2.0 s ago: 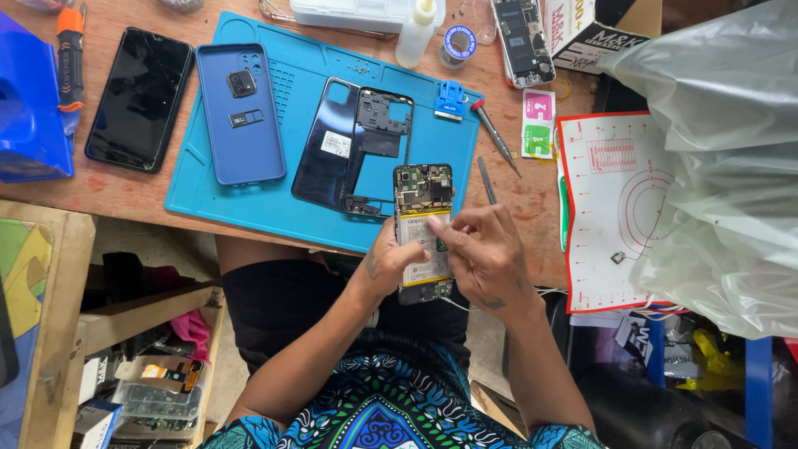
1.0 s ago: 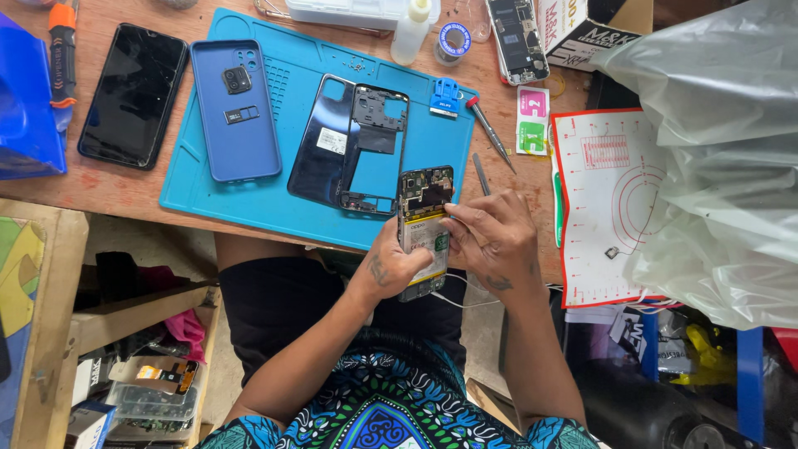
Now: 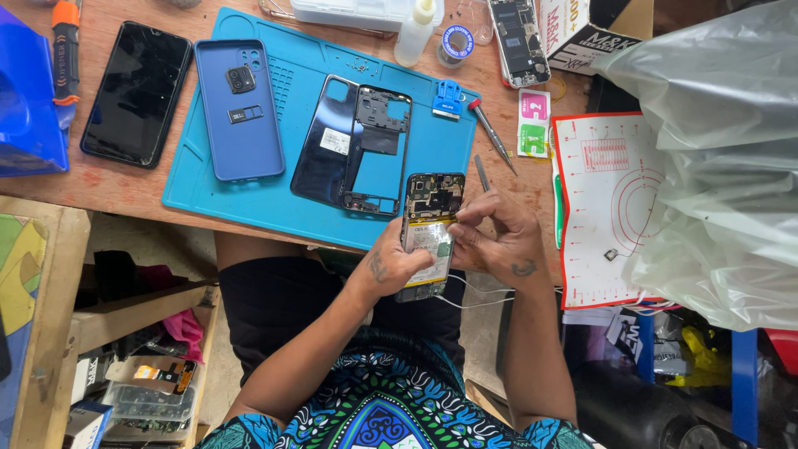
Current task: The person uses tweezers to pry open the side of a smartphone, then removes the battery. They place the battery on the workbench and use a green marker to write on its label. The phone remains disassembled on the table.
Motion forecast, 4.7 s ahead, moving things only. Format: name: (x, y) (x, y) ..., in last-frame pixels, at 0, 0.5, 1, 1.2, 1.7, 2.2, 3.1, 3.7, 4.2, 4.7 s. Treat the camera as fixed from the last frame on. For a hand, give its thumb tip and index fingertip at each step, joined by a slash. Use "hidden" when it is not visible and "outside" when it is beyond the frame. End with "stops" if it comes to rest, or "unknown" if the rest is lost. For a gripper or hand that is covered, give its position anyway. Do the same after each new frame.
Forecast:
opened smartphone with exposed battery: (429, 236) (424, 229) (434, 209) (441, 212) (413, 231) (421, 244) (425, 247) (425, 205) (447, 198) (452, 199)
left hand: (430, 259)/(446, 230) (429, 238)/(448, 215) (435, 223)/(402, 164) (426, 231)/(409, 168) (393, 222)/(444, 230) (391, 236)/(451, 253) (399, 238)/(452, 261) (444, 216)/(414, 169) (435, 216)/(418, 180) (436, 217)/(437, 206)
right hand: (452, 231)/(461, 219) (448, 253)/(471, 225) (447, 268)/(457, 234) (466, 257)/(464, 225) (456, 241)/(478, 208) (462, 226)/(455, 201) (463, 227)/(461, 208) (422, 279)/(446, 229) (470, 246)/(467, 210) (463, 248)/(464, 212)

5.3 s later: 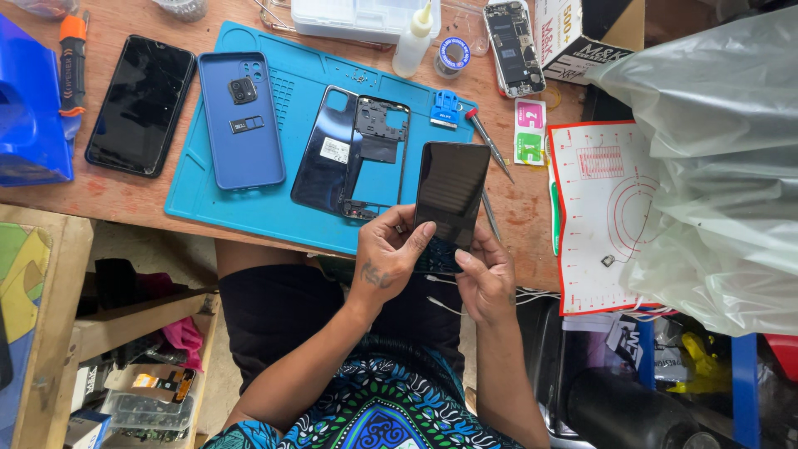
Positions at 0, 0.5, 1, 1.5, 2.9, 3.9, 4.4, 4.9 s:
opened smartphone with exposed battery: (449, 207) (453, 210) (466, 209) (483, 201) (437, 223) stops
metal tweezers: (489, 212) (489, 212) hidden hidden (482, 237) (483, 289) (479, 290) (474, 297)
left hand: (433, 225)/(434, 210) (437, 229)/(438, 216) (421, 224)/(421, 223) (402, 214)/(424, 216) (456, 261)/(428, 190) (454, 266)/(425, 188) stops
right hand: (462, 256)/(461, 221) (459, 254)/(461, 225) (470, 247)/(471, 223) (487, 240)/(487, 219) (482, 248)/(500, 223) (489, 272)/(501, 258) (485, 273)/(497, 261) (480, 276)/(492, 267)

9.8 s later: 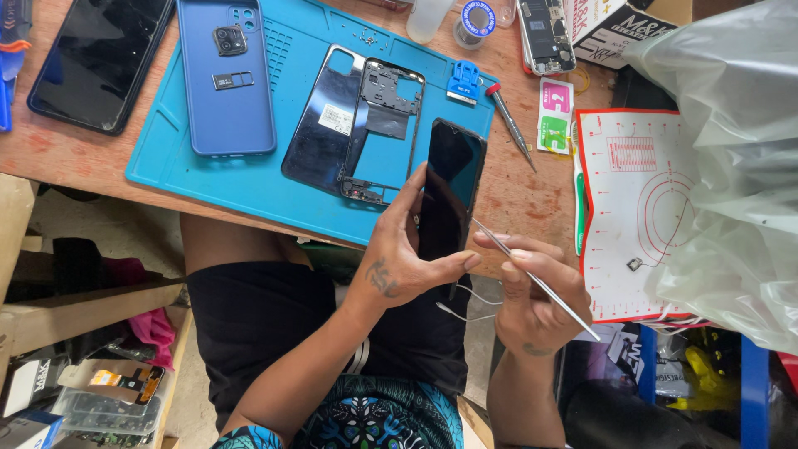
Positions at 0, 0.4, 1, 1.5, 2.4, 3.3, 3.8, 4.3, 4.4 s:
opened smartphone with exposed battery: (450, 206) (450, 195) (448, 193) (444, 194) (448, 195) (448, 196) (445, 199) (407, 204) (409, 202)
metal tweezers: (536, 279) (575, 244) (575, 207) (542, 201) (538, 202) (529, 204) (526, 204) (518, 209) (520, 209)
left hand: (476, 260)/(429, 162) (485, 257)/(416, 158) (460, 242)/(409, 159) (457, 241)/(407, 158) (459, 245)/(410, 159) (458, 245)/(409, 160) (467, 256)/(414, 162) (384, 216)/(439, 196) (382, 217)/(439, 195)
right hand: (507, 268)/(523, 257) (557, 235)/(563, 223) (555, 198)/(563, 184) (516, 202)/(558, 170) (510, 203)/(555, 169) (501, 207)/(538, 174) (501, 207)/(547, 175) (506, 217)/(528, 202) (504, 215)/(523, 208)

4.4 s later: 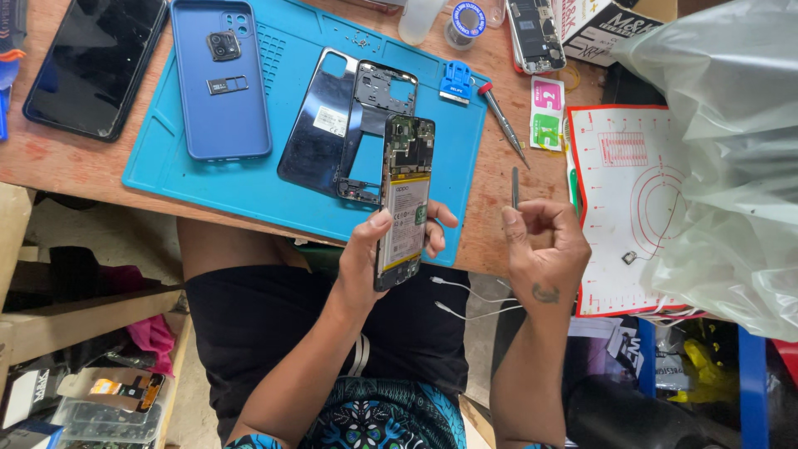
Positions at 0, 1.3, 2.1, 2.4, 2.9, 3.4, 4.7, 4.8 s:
opened smartphone with exposed battery: (405, 202) (405, 208) (405, 211) (402, 208) (402, 209) (402, 211) (407, 212) (413, 217)
left hand: (379, 217)/(435, 194) (374, 210)/(429, 197) (373, 211)/(419, 200) (373, 209)/(420, 200) (370, 210)/(414, 198) (370, 212)/(416, 198) (388, 217)/(430, 206) (395, 226)/(434, 212)
right hand: (500, 212)/(518, 204) (441, 227)/(461, 206) (423, 232)/(438, 214) (424, 227)/(436, 213) (424, 233)/(440, 216) (429, 229)/(442, 212) (429, 240)/(429, 227) (431, 240)/(434, 231)

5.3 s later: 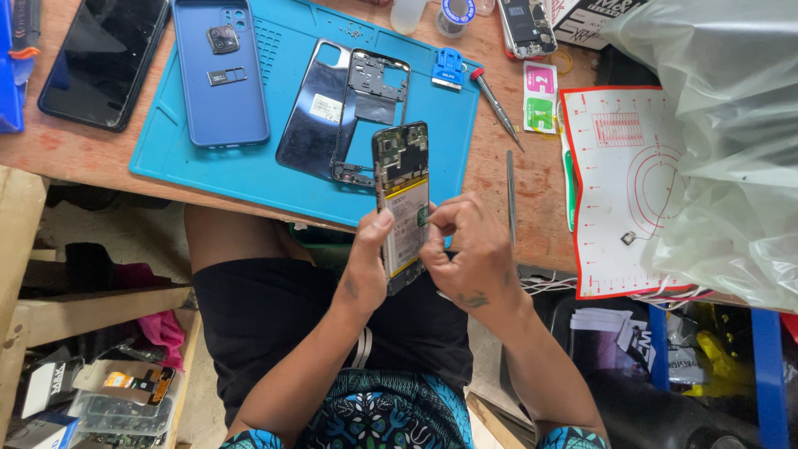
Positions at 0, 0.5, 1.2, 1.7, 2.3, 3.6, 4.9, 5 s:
opened smartphone with exposed battery: (403, 207) (390, 218) (365, 234) (367, 234) (352, 241) (359, 246) stops
left hand: (383, 212)/(429, 201) (375, 236)/(407, 201) (347, 251)/(400, 223) (370, 268)/(387, 220) (383, 254)/(377, 204) (390, 262)/(379, 210) (393, 259)/(387, 218) (395, 261)/(386, 216)
right hand: (435, 226)/(442, 217) (412, 243)/(415, 230) (410, 240)/(415, 236) (388, 262)/(399, 254) (396, 259)/(399, 248) (402, 249)/(413, 248) stops

